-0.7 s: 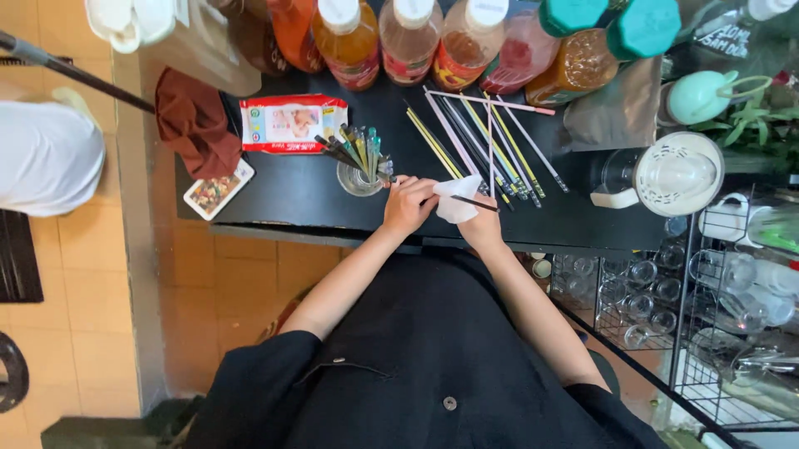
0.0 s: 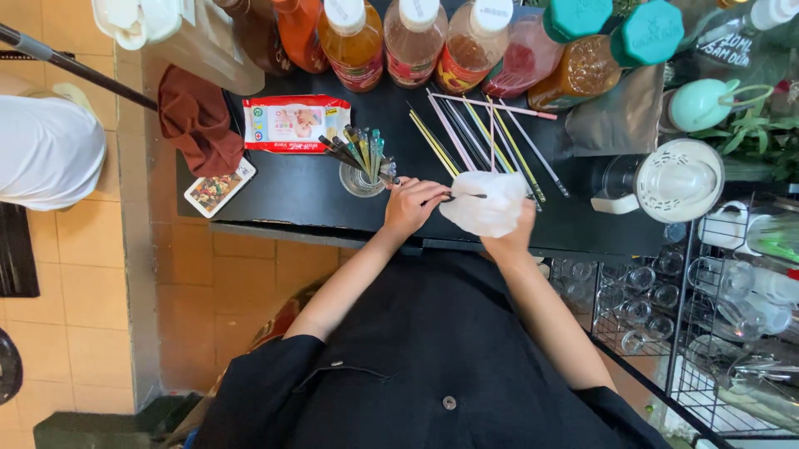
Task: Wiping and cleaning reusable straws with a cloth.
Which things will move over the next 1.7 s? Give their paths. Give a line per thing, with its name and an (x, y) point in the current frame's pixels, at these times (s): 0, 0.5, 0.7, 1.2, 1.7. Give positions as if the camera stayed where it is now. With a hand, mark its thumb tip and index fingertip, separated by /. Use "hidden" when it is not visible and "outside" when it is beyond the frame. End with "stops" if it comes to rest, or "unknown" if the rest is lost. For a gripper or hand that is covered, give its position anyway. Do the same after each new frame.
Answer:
white wipe cloth: (484, 203) (488, 201) (494, 210) (466, 206) (485, 218)
right hand: (473, 201)/(478, 194) (476, 196)/(474, 185) (481, 207)/(489, 197) (456, 206)/(455, 194) (467, 203)/(469, 191)

